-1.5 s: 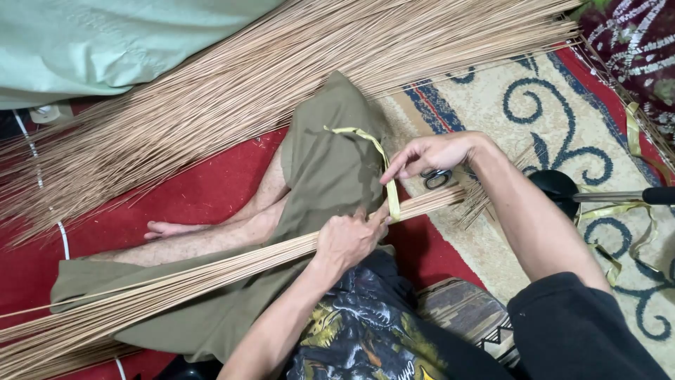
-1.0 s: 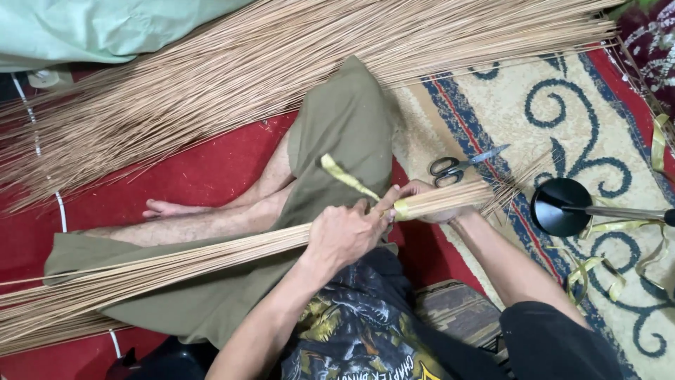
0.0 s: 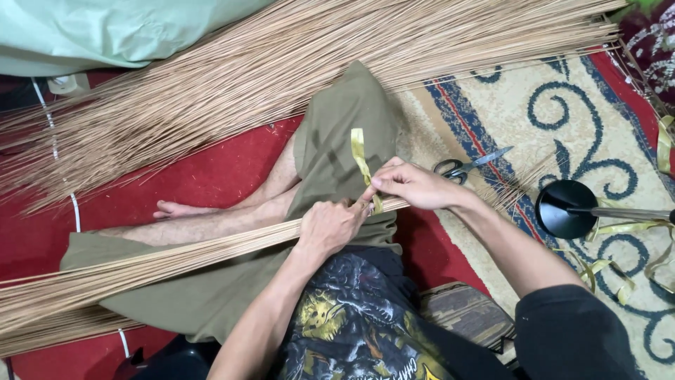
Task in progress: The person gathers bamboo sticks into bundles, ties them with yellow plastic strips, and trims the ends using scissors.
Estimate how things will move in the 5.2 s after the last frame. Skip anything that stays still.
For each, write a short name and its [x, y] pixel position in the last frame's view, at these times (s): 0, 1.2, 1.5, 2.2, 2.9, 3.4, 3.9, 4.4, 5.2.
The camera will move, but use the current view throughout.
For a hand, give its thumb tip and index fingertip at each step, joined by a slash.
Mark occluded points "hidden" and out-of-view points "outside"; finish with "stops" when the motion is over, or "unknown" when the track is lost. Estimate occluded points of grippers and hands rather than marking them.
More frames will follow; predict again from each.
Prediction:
bundle of bamboo sticks: [216, 251] [232, 236] [222, 244] [225, 246] [224, 248] [227, 248] [228, 252] [228, 247] [229, 244]
yellow plastic strip: [368, 179] [378, 193] [371, 191] [365, 192] [356, 191] [360, 194] [372, 182] [373, 184] [377, 190]
left hand: [366, 209]/[365, 198] [373, 179]/[358, 196] [370, 182]/[362, 202] [363, 190]/[365, 184] [363, 193]/[368, 188] [354, 197]/[369, 189] [365, 199]/[373, 192] [368, 198]/[372, 194] [372, 201]/[372, 196]
right hand: [377, 185]/[387, 201] [374, 210]/[375, 220] [366, 229]/[367, 213] [371, 200]/[366, 193] [364, 188]/[360, 187] [365, 190]/[361, 189] [376, 189]/[376, 186] [374, 194]/[372, 190] [382, 202]/[381, 201]

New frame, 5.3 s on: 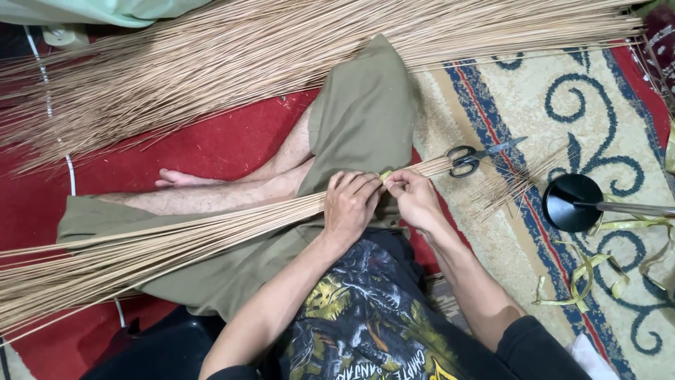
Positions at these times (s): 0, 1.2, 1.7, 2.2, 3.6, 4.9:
yellow plastic strip: [386, 175] [385, 176] [383, 174] [381, 173] [376, 170] [374, 160]
left hand: [384, 184]/[384, 181] [384, 186]/[382, 184] [378, 183]/[382, 181] [378, 180]/[377, 182] [366, 164]/[361, 167] [373, 160]/[372, 161]
right hand: [389, 187]/[385, 188] [390, 188]/[386, 186] [386, 185]/[381, 183] [385, 186]/[380, 180] [380, 177]/[379, 174] [376, 175]/[379, 175]

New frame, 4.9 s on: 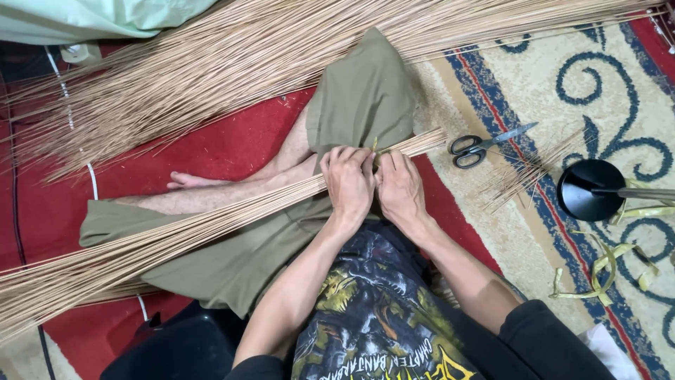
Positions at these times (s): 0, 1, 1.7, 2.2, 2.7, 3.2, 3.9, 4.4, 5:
bundle of bamboo sticks: [232, 213] [227, 212] [226, 209] [230, 208] [230, 208] [229, 211] [228, 209] [248, 230] [325, 198]
yellow plastic strip: [376, 153] [383, 151] [381, 155] [382, 158] [381, 153] [379, 150] [379, 149] [393, 173] [533, 169]
left hand: [374, 153]/[374, 154] [375, 151]/[379, 150] [381, 160]/[378, 154] [376, 157]/[373, 156] [370, 147]/[362, 134] [362, 173]/[358, 157] [358, 165]/[350, 150] [369, 195]/[351, 209] [398, 181]/[382, 188]
right hand: [377, 168]/[381, 168] [379, 173]/[378, 167] [388, 158]/[389, 165] [390, 154]/[385, 156] [381, 167]/[392, 161] [378, 162]/[383, 157] [392, 166]/[396, 165] [456, 130]/[453, 134] [583, 191]/[582, 193]

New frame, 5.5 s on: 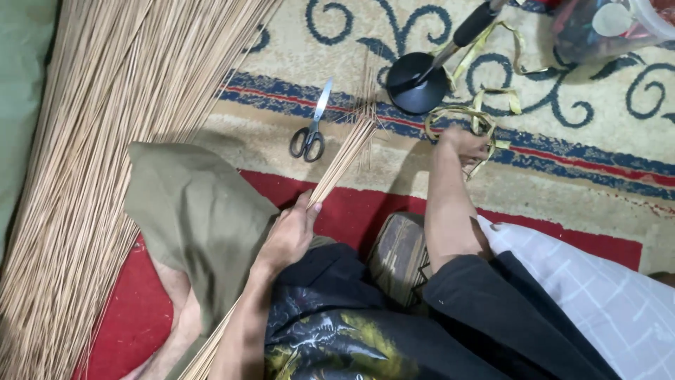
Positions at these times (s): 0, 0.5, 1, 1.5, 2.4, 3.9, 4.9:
bundle of bamboo sticks: [276, 251] [282, 246] [275, 253] [276, 250] [283, 236] [274, 251] [208, 285]
yellow plastic strip: [448, 114] [452, 114] [466, 77] [435, 103] [432, 98] stops
yellow plastic strip: [480, 118] [484, 110] [477, 79] [470, 69] [488, 120] [480, 132] [460, 111]
yellow plastic strip: [496, 26] [496, 26] [496, 26] [496, 26] [496, 26] [476, 90] [345, 125]
left hand: [315, 205]/[312, 195] [317, 211]/[314, 201] [317, 211]/[313, 202] [314, 210]/[314, 203] [309, 212]/[308, 206] [307, 215]/[308, 208] [234, 241]/[232, 226]
right hand: [459, 128]/[483, 135] [476, 135]/[508, 137] [469, 86]/[470, 84] [489, 71]/[501, 73] [455, 74]/[466, 78] [481, 102]/[480, 92] [290, 93]/[269, 84]

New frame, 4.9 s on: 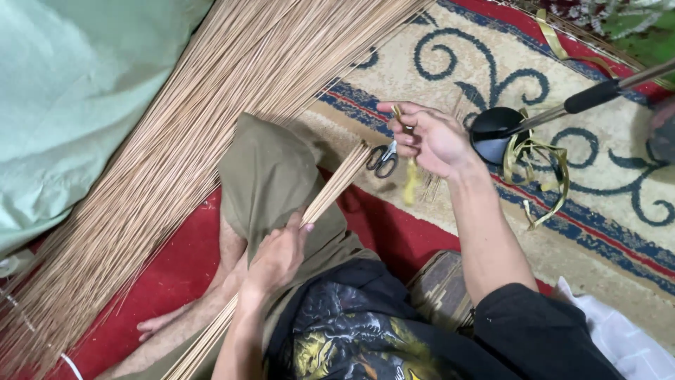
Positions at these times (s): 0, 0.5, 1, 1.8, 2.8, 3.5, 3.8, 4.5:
bundle of bamboo sticks: [269, 262] [253, 275] [243, 287] [239, 306] [239, 305] [231, 313] [229, 312] [214, 341]
yellow plastic strip: [408, 158] [350, 199] [335, 226] [334, 239] [339, 235] [351, 227] [336, 198] [304, 190]
left hand: [306, 229]/[302, 217] [294, 223]/[295, 203] [292, 226]/[292, 208] [317, 207]/[304, 182] [313, 198]/[316, 190] [311, 202]/[313, 185] [313, 205]/[315, 183] [326, 227]/[323, 208]
right hand: [401, 115]/[384, 104] [333, 175]/[334, 168] [328, 165]/[310, 184] [313, 193]/[322, 198] [313, 170]/[317, 191] [321, 198]/[337, 204] [329, 206]/[337, 210] [346, 198]/[332, 208]

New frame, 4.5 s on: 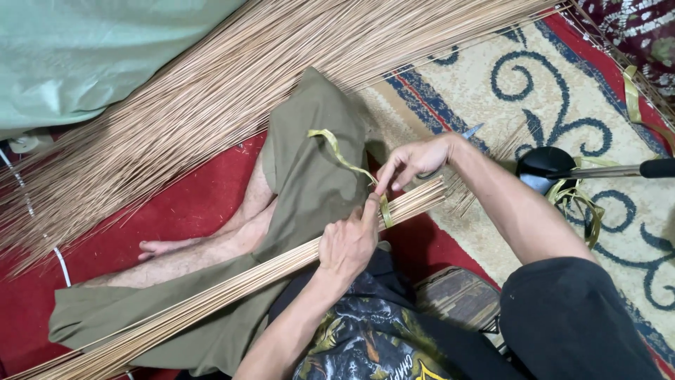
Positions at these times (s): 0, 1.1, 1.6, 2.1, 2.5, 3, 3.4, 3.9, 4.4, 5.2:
bundle of bamboo sticks: [232, 289] [213, 292] [213, 289] [198, 294] [155, 314] outside [113, 119] [115, 128] [97, 140] outside
yellow plastic strip: [359, 171] [348, 174] [345, 204] [326, 199] [293, 187] [184, 206] [179, 232] [178, 229] [170, 235] [198, 232]
left hand: [371, 216]/[374, 195] [340, 205]/[339, 190] [346, 205]/[339, 192] [345, 221]/[335, 210] [196, 273]/[175, 236] [77, 215]/[106, 239] [169, 187]/[173, 207] [170, 194]/[174, 205] [173, 193]/[184, 203] [114, 267]/[147, 288]
right hand: [397, 193]/[378, 198] [352, 174]/[367, 195] [365, 228]/[364, 201] [361, 208]/[360, 196] [292, 195]/[305, 185] [187, 225]/[191, 226] [178, 225]/[184, 226] [224, 201]/[232, 203] [192, 218]/[203, 221] [196, 235]/[216, 234]

